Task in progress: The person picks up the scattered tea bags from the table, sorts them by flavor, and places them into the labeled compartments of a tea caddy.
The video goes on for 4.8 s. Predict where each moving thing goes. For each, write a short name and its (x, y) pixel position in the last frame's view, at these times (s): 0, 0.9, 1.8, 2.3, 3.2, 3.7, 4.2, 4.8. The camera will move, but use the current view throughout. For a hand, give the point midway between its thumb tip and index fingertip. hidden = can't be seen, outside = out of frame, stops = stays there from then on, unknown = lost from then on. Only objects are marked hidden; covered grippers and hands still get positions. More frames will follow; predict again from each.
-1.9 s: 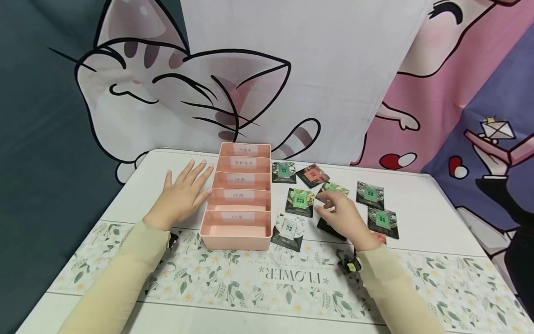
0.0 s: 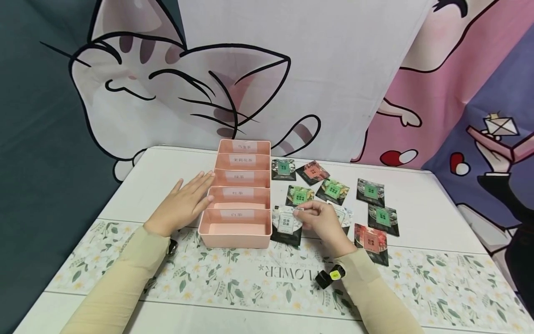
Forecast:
white and black tea bag: (286, 225) (293, 212) (291, 194) (265, 198) (253, 216) (251, 222) stops
right hand: (295, 211) (304, 198) (306, 180) (278, 183) (259, 204) (264, 202) (289, 198) (322, 198)

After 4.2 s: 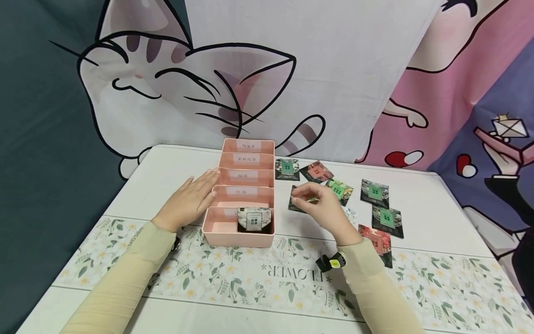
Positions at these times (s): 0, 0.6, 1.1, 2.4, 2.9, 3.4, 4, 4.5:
white and black tea bag: (338, 222) (338, 222) (338, 222) (337, 227) (336, 224) (333, 219) (334, 215) (331, 212)
right hand: (292, 198) (326, 198) (344, 201) (351, 214) (347, 204) (342, 197) (341, 194) (336, 189)

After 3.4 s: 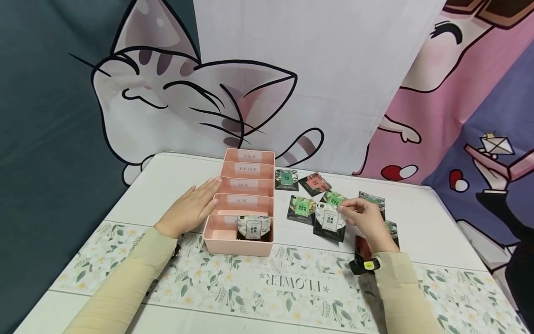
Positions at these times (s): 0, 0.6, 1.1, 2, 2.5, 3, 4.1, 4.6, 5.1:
white and black tea bag: (330, 222) (329, 219) (326, 216) (309, 204) (298, 203) (278, 204) (254, 218) (255, 222) (252, 230)
right hand: (340, 206) (338, 203) (333, 198) (321, 185) (310, 182) (288, 185) (261, 198) (262, 205) (266, 207)

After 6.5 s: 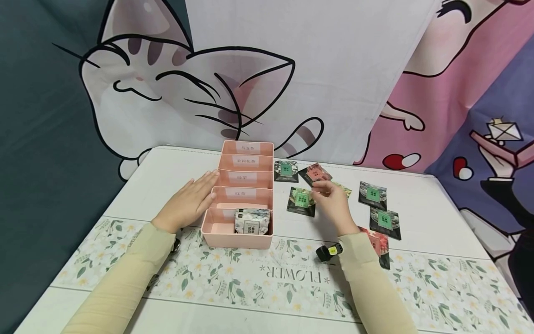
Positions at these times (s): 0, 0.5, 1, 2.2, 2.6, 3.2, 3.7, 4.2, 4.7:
light green and black tea bag: (301, 201) (301, 201) (303, 200) (304, 197) (303, 191) (300, 178) (296, 164) (290, 148) (274, 136)
right hand: (312, 189) (314, 197) (311, 205) (312, 194) (311, 192) (310, 181) (306, 166) (300, 151) (286, 138)

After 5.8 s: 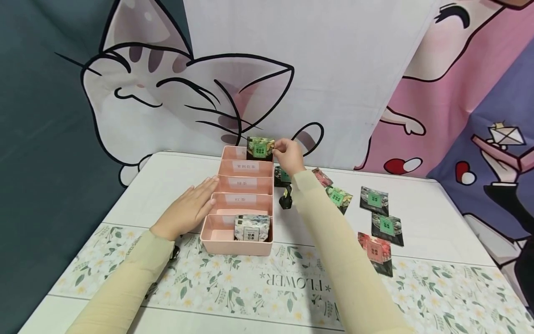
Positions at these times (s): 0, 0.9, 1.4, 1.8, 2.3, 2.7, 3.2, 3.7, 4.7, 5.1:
light green and black tea bag: (338, 199) (338, 199) (338, 199) (338, 199) (338, 199) (338, 199) (326, 197) (326, 196) (318, 194) (312, 189)
right hand: (272, 150) (279, 154) (291, 162) (307, 171) (330, 182) (337, 188) (338, 193) (340, 191) (337, 185) (328, 181)

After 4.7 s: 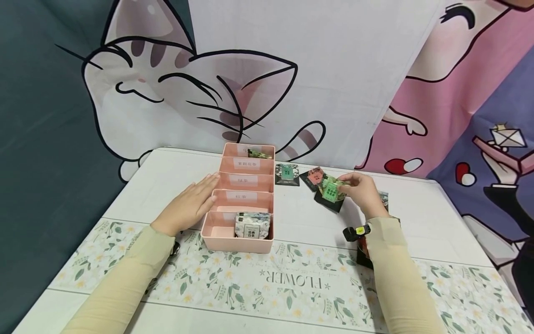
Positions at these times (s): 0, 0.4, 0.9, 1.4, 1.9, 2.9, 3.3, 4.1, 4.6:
light green and black tea bag: (330, 193) (326, 189) (316, 187) (309, 182) (303, 175) (293, 156) (282, 151) (268, 143) (261, 141)
right hand: (338, 184) (329, 180) (316, 176) (312, 170) (308, 162) (300, 144) (291, 142) (278, 136) (274, 136)

